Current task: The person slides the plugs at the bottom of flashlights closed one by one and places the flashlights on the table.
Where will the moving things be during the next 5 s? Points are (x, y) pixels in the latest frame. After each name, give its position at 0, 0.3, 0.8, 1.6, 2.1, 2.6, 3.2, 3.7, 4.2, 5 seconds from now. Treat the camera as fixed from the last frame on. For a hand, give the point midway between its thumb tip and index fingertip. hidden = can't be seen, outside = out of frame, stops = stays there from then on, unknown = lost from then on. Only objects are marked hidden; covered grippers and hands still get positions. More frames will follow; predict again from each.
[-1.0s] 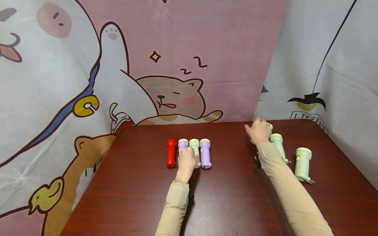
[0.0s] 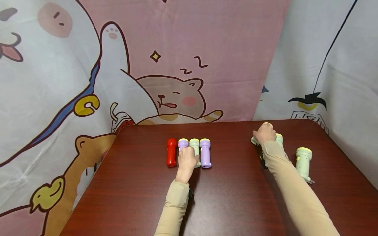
pale green flashlight: (262, 134) (262, 134) (262, 133) (260, 133) (258, 133) (255, 132) (252, 132) (249, 133) (245, 134) (239, 138)
right hand: (264, 129) (262, 133) (261, 134) (260, 135) (258, 135) (257, 132) (256, 131) (252, 132) (248, 134) (243, 137)

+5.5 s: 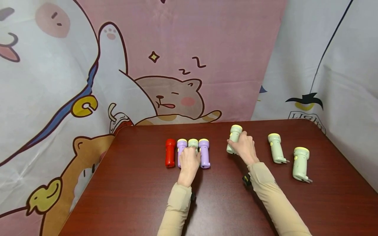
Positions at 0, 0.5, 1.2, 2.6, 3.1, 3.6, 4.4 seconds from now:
pale green flashlight: (234, 139) (231, 139) (226, 140) (223, 141) stops
left hand: (200, 153) (210, 151) (221, 151) (223, 154) (223, 155) stops
right hand: (237, 139) (234, 139) (229, 140) (225, 141) stops

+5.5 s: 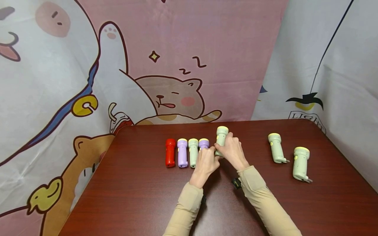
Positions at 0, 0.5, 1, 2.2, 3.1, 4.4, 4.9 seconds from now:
pale green flashlight: (220, 141) (221, 141) (221, 141) (220, 143) (218, 151) stops
left hand: (220, 155) (220, 155) (219, 155) (219, 157) (208, 156) (206, 160) (207, 160)
right hand: (223, 143) (223, 142) (223, 142) (223, 144) (221, 150) stops

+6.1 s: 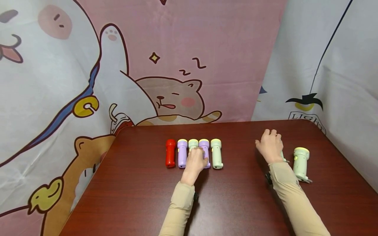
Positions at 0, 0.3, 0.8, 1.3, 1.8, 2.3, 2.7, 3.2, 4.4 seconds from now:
pale green flashlight: (276, 149) (276, 149) (276, 149) (276, 148) (276, 148) (273, 147) (270, 145) (264, 144) (249, 144)
right hand: (265, 138) (274, 141) (277, 146) (280, 147) (279, 148) (276, 147) (272, 145) (266, 144) (252, 143)

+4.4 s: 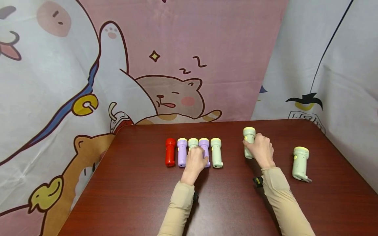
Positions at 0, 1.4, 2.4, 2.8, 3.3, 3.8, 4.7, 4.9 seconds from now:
pale green flashlight: (249, 143) (237, 144) stops
left hand: (206, 159) (232, 154) (236, 158) stops
right hand: (252, 142) (240, 143) (238, 144) stops

